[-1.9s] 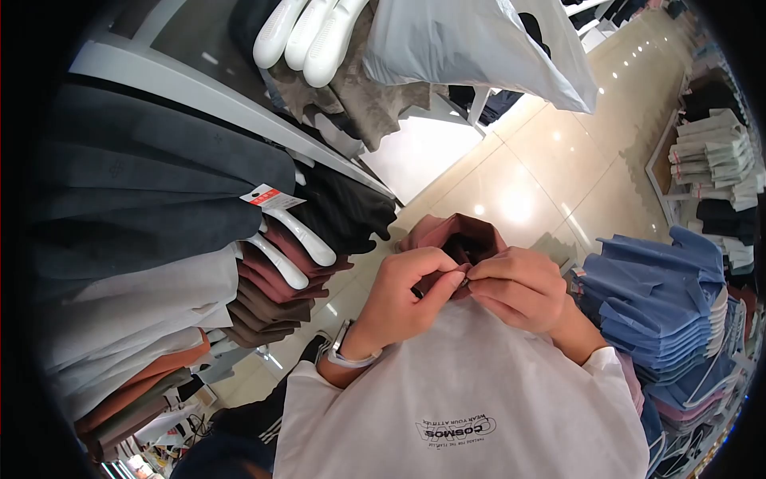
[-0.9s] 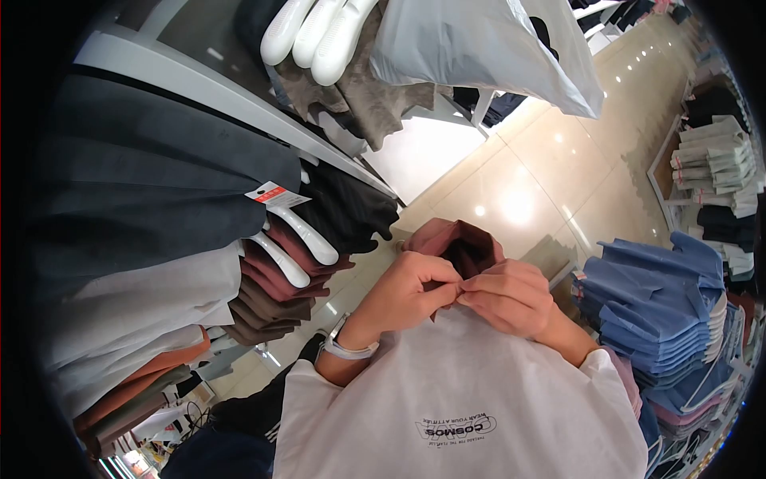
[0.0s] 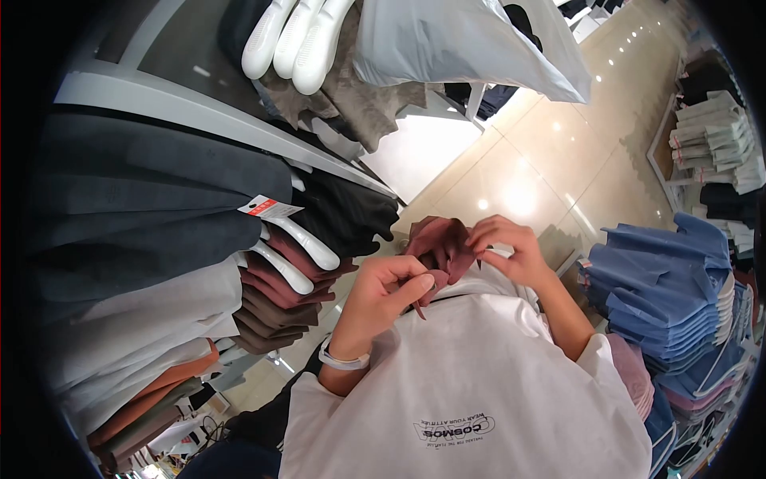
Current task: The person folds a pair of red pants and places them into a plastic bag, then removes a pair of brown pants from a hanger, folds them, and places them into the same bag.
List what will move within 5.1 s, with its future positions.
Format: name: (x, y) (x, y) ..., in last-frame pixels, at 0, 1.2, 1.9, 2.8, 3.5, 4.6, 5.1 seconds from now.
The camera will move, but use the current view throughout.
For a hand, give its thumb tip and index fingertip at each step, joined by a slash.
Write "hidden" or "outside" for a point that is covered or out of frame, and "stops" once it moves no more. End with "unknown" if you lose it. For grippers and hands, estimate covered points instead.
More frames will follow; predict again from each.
left hand: (430, 278)/(430, 292) (452, 276)/(448, 286) (446, 303)/(444, 289) (455, 280)/(459, 277) (461, 286)/(462, 289) (463, 303)/(454, 291) (462, 302)/(457, 296)
right hand: (479, 258)/(476, 248) (461, 295)/(465, 286) (466, 298)/(470, 293) (474, 285)/(473, 283) (481, 298)/(478, 295) (474, 296)/(476, 288) (474, 288)/(475, 280)

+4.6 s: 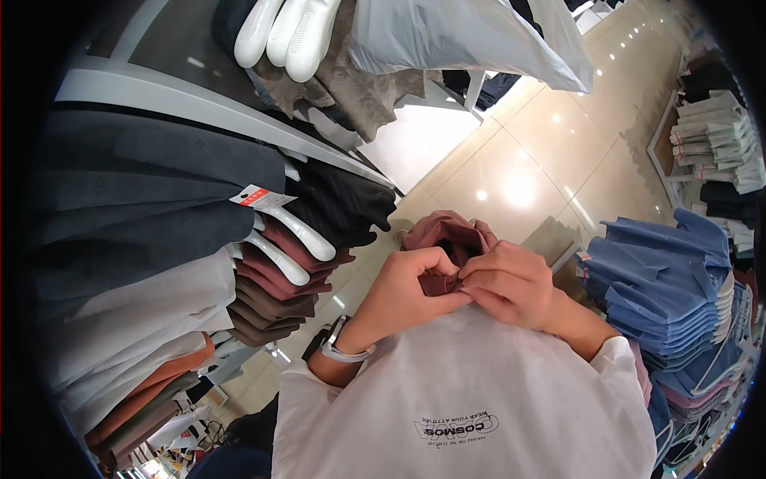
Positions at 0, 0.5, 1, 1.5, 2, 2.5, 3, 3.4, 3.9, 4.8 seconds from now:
red pants: (446, 235) (443, 230) (440, 230) (441, 233) (456, 240) (464, 251) (437, 245) (411, 217) (429, 241) (422, 210)
left hand: (461, 296)/(451, 283) (459, 295)/(454, 288) (453, 284)/(458, 285) (449, 286)/(450, 277) (417, 295)/(413, 281) (401, 292)/(376, 268) (422, 316)/(408, 303) (371, 271)/(360, 224) (350, 300)/(344, 261) (437, 239)/(439, 243)
right hand: (471, 289)/(473, 281) (471, 280)/(472, 272) (480, 287)/(477, 278) (481, 291)/(472, 281) (516, 269)/(527, 264) (539, 309)/(565, 309) (493, 266)/(456, 222) (487, 208)/(488, 189) (540, 249)/(538, 224) (426, 261)/(440, 250)

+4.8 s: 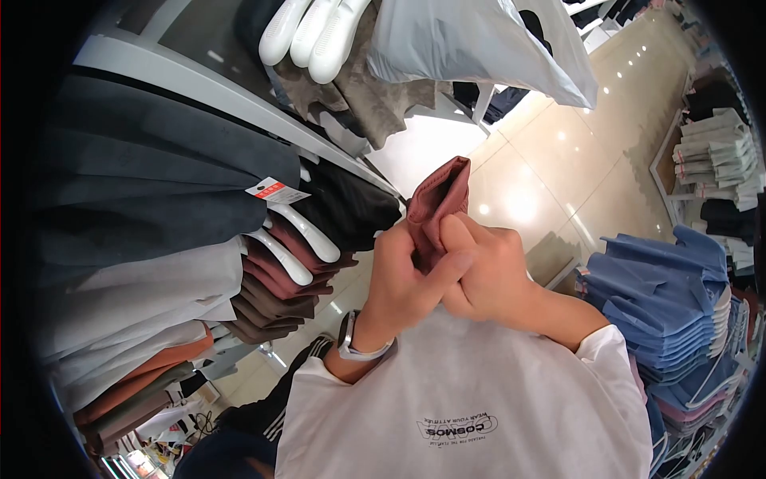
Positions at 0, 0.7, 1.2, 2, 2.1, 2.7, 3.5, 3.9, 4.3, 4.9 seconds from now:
red pants: (436, 210) (450, 209) (475, 174) (491, 176) (500, 196) (434, 290) (448, 308) (450, 312) (444, 278) (450, 302)
left hand: (450, 235)/(449, 241) (430, 216)/(435, 200) (422, 208)/(400, 184) (388, 199)/(376, 201) (398, 233)/(376, 229) (394, 396)/(397, 382) (357, 373)/(350, 361) (336, 378)/(327, 366) (469, 349)/(501, 309) (358, 378)/(383, 346)
right hand: (437, 258)/(450, 248) (458, 229)/(447, 201) (498, 182)/(482, 149) (555, 180)/(547, 139) (568, 210)/(564, 179) (463, 401)/(421, 365) (491, 442)/(414, 373) (504, 449)/(415, 397) (508, 445)/(416, 397) (485, 436)/(411, 373)

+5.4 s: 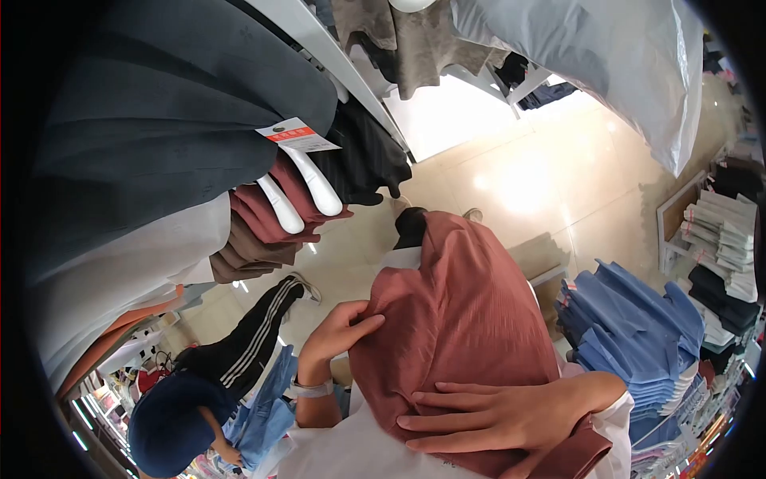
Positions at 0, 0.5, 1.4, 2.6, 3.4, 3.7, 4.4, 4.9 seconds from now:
red pants: (457, 329) (469, 327) (462, 343) (464, 352) (498, 315) (486, 317) (497, 262) (493, 266)
left hand: (383, 322)/(385, 318) (361, 334)/(360, 319) (340, 330)/(345, 301) (337, 271)/(345, 257) (519, 369)/(545, 330) (517, 354)/(539, 315) (460, 247)/(465, 250) (441, 226)/(430, 224)
right hand: outside/(419, 439) (475, 471)/(441, 384) outside/(429, 416) outside/(431, 414) (517, 453)/(463, 435) (461, 303)/(441, 280) (480, 266)/(464, 253) (479, 274)/(461, 262)

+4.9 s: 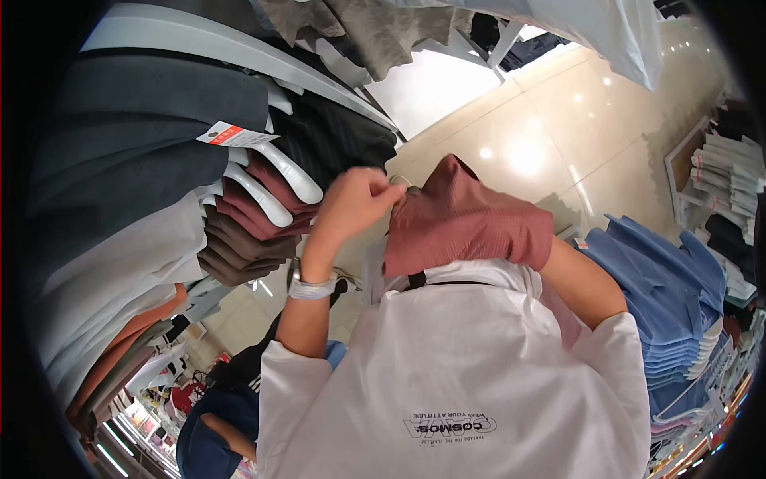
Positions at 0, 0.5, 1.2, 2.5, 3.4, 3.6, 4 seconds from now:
red pants: (464, 225) (460, 273) (458, 265) (469, 272) (444, 274) (449, 266) (464, 221)
left hand: (398, 192)/(391, 192) (485, 258)/(508, 249) (492, 256)/(515, 256) (433, 247)/(449, 232) (380, 297)/(394, 288) (330, 305)/(354, 267) (400, 228)/(390, 190)
right hand: (447, 235)/(430, 226) (446, 308)/(423, 297) (443, 324)/(418, 312) (477, 295)/(458, 290) (419, 248)/(393, 249) (423, 244)/(398, 247) (439, 224)/(415, 219)

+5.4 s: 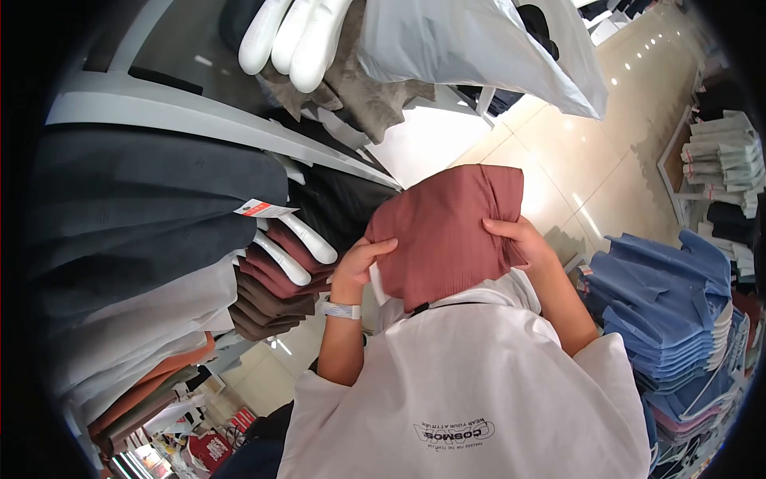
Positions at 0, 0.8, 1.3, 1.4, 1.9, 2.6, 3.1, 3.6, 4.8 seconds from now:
red pants: (445, 234) (402, 264) (450, 253) (446, 245) (424, 223) (385, 196) (428, 230) (432, 232) (424, 205)
left hand: (390, 239)/(398, 224) (419, 259)/(432, 228) (383, 248)/(404, 225) (392, 232)/(399, 214) (379, 218)/(380, 203) (384, 191)/(370, 180) (400, 251)/(401, 216) (396, 248)/(396, 222) (443, 256)/(430, 214)
right hand: (487, 220)/(471, 205) (422, 271)/(400, 244) (503, 212)/(492, 185) (490, 227)/(486, 193) (470, 234)/(462, 207) (426, 243)/(420, 194) (434, 227)/(433, 200) (450, 220)/(446, 196) (423, 208)/(423, 191)

